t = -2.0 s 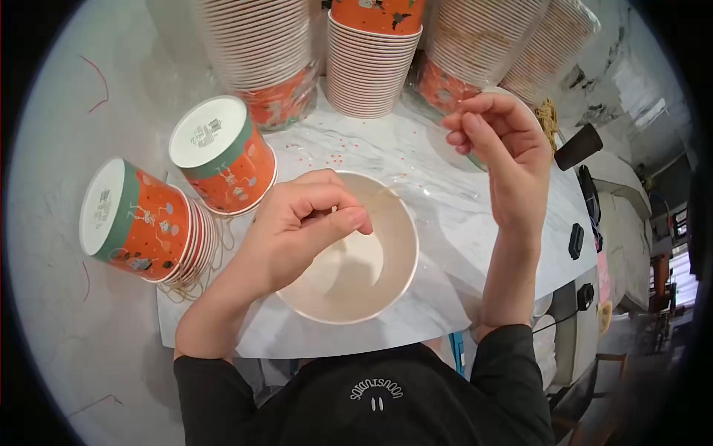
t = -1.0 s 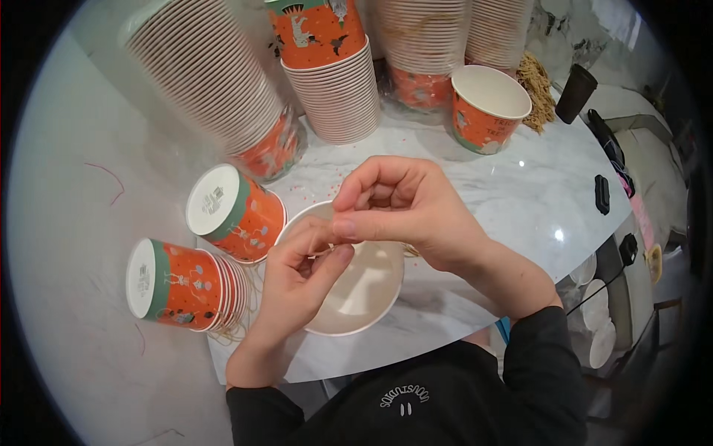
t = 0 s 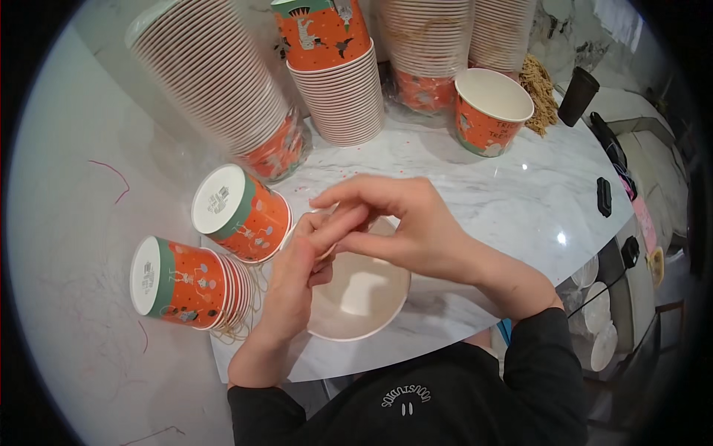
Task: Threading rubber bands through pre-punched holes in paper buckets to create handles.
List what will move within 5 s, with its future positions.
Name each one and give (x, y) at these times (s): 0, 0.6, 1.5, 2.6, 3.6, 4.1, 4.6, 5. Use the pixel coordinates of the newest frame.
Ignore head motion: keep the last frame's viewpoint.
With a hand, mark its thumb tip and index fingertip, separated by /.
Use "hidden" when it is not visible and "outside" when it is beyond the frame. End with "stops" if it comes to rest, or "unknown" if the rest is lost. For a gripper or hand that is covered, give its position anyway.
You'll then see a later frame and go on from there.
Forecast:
orange paper bucket: (350, 281) (329, 263) (362, 318) (366, 315) (366, 320) (367, 319) (365, 313) (363, 306)
tan rubber band: (330, 251) (308, 234) (264, 289) (331, 301) (333, 298) (329, 301) (342, 296) (344, 285)
left hand: (303, 229)/(352, 213) (277, 256)/(283, 223) (229, 272)/(229, 247) (316, 265)/(314, 247) (318, 258)/(312, 250) (321, 252)/(323, 240) (327, 233)/(326, 230) (327, 221)/(324, 215)
right hand: (343, 240)/(327, 204) (340, 211)/(332, 200) (353, 258)/(346, 249) (344, 228)/(338, 224) (336, 246)/(332, 236) (345, 269)/(345, 252) (345, 245)/(338, 231) (336, 217)/(338, 213)

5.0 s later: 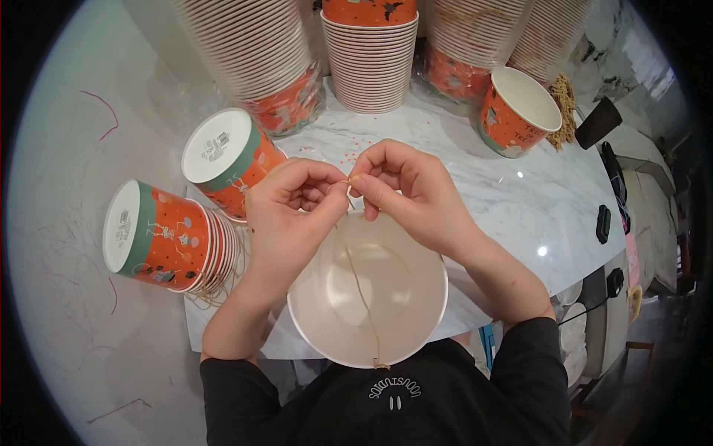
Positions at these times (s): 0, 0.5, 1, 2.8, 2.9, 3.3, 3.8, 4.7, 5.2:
tan rubber band: (351, 263) (351, 264) (350, 265) (329, 270) (329, 270) (331, 272) (339, 272) (342, 266) (343, 265)
left hand: (342, 189)/(340, 182) (339, 190)/(338, 181) (342, 187)/(333, 177) (333, 185)/(337, 189) (334, 186)/(338, 189) (336, 197)/(343, 198) (342, 191)/(339, 185) stops
right hand: (356, 185)/(357, 182) (352, 183)/(352, 182) (356, 187)/(352, 187) (354, 201)/(353, 192) (353, 201)/(353, 192) (353, 204)/(361, 192) (351, 193)/(359, 193) (357, 172)/(358, 174) (357, 177)/(353, 182)

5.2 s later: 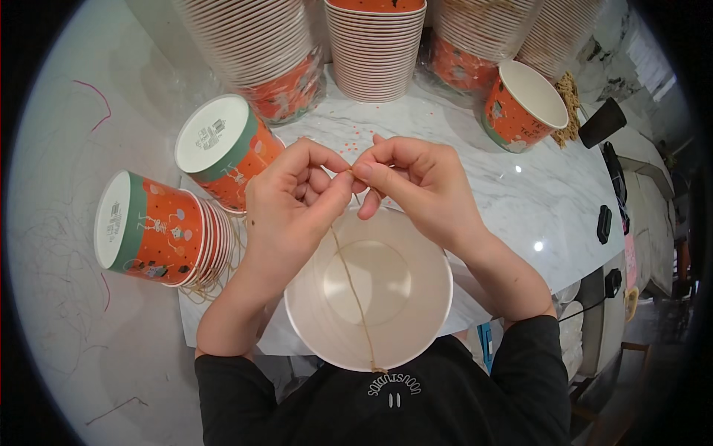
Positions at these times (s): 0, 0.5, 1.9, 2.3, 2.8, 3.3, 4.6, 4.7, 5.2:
orange paper bucket: (369, 290) (368, 288) (362, 284) (363, 282) (365, 284) (336, 298) (202, 136) (205, 136) (212, 146)
orange paper bucket: (522, 106) (522, 106) (522, 106) (522, 106) (522, 106) (522, 106) (522, 106) (522, 106) (468, 126)
tan rubber band: (344, 262) (339, 266) (345, 265) (340, 266) (348, 268) (228, 253) (213, 174) (221, 170) hidden
left hand: (345, 175)/(343, 172) (346, 184)/(340, 179) (343, 192)/(336, 184) (335, 187)/(333, 190) (330, 201)/(329, 163) (197, 251)/(158, 230) (194, 176)/(162, 146) (206, 177)/(172, 138) (271, 219)/(254, 159)
right hand: (361, 169)/(356, 174) (360, 171)/(354, 177) (357, 188)/(360, 183) (359, 194)/(360, 186) (355, 211)/(349, 192) (363, 222)/(350, 201) (287, 144)/(266, 93) (328, 143)/(310, 93) (479, 138)/(470, 119)

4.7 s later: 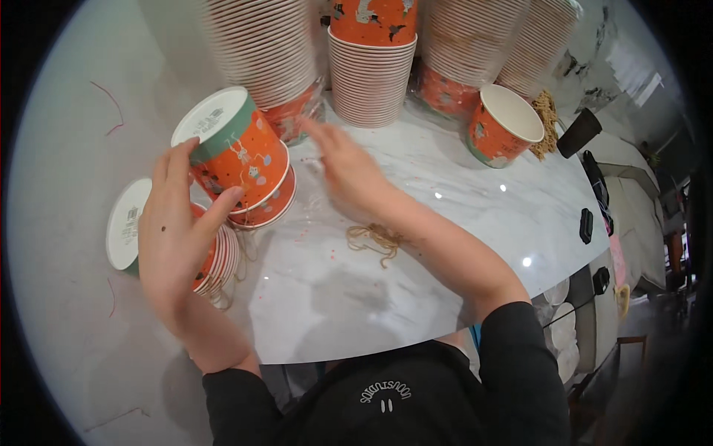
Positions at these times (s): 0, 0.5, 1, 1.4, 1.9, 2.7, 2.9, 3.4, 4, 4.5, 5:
orange paper bucket: (502, 126) (454, 144) (324, 166) (324, 160) (324, 160) (324, 160) (324, 160) (319, 166) (338, 203) (341, 204) (307, 221)
tan rubber band: hidden hidden hidden (367, 238) (417, 202) (379, 228) (379, 217) (398, 198) (371, 192) (372, 191) (359, 201)
small bunch of tan rubber bands: (374, 240) (374, 240) (352, 233) (390, 241) (398, 275) stops
left hand: (228, 187)/(194, 150) (288, 226)/(274, 173) (316, 208)/(318, 192) (344, 237)/(352, 209) (360, 240)/(360, 238) (345, 226)/(337, 239) (347, 218)/(339, 236) (312, 218)/(325, 191) (355, 216)/(357, 178) (357, 207)/(361, 177) (345, 207)/(347, 201)
right hand: (330, 164)/(315, 118) (464, 155)/(455, 139) (361, 252)/(362, 239) (379, 246)/(380, 243) (454, 184)/(443, 176) (361, 243)/(351, 223) (369, 229)/(366, 219) (391, 204)/(384, 194) (386, 200)/(385, 189) (386, 202)/(384, 192) (371, 209)/(372, 198)

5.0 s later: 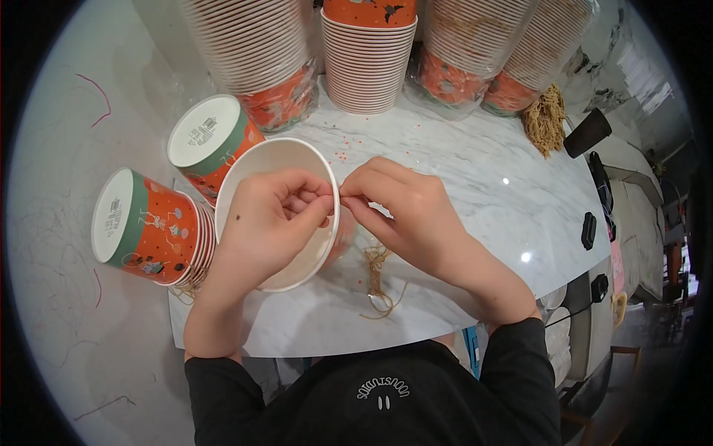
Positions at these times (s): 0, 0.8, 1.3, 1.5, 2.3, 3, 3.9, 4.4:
orange paper bucket: (285, 216) (303, 216) (327, 291) (345, 298) (342, 288) (346, 282) (348, 291) (348, 292)
tan rubber band: (340, 196) (379, 200) (359, 207) (366, 205) (344, 178) (342, 161) (347, 192) (343, 198)
left hand: (326, 202)/(328, 195) (356, 244)/(358, 171) (346, 234)/(344, 200) (356, 208)/(362, 211) (341, 182)/(350, 190) (325, 167)/(342, 186) (347, 191)/(342, 170) (345, 196)/(348, 173)
right hand: (352, 206)/(354, 194) (369, 184)/(359, 186) (357, 196)/(348, 194) (358, 199)/(349, 196) (370, 179)/(353, 163) (369, 163)/(348, 144) (363, 184)/(352, 172) (363, 191)/(361, 184)

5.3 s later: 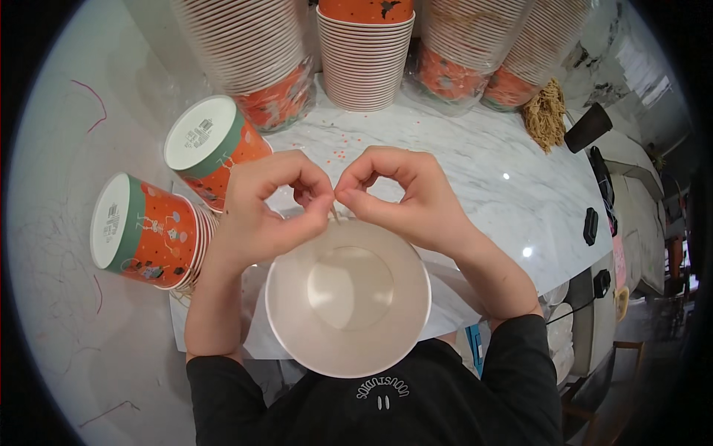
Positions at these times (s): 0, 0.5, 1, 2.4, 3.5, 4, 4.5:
orange paper bucket: (348, 297) (344, 292) (349, 301) (353, 295) (348, 290) (349, 290) (354, 311)
left hand: (319, 205)/(320, 200) (330, 191)/(326, 191) (325, 184)/(334, 196) (331, 185)/(337, 191) (314, 194)/(315, 177) (317, 187)/(308, 172) (329, 244)/(288, 258)
right hand: (350, 200)/(347, 196) (347, 198)/(345, 193) (349, 208)/(353, 199) (354, 197)/(363, 189) (351, 206)/(354, 192) (338, 212)/(338, 200) (353, 168)/(321, 224)

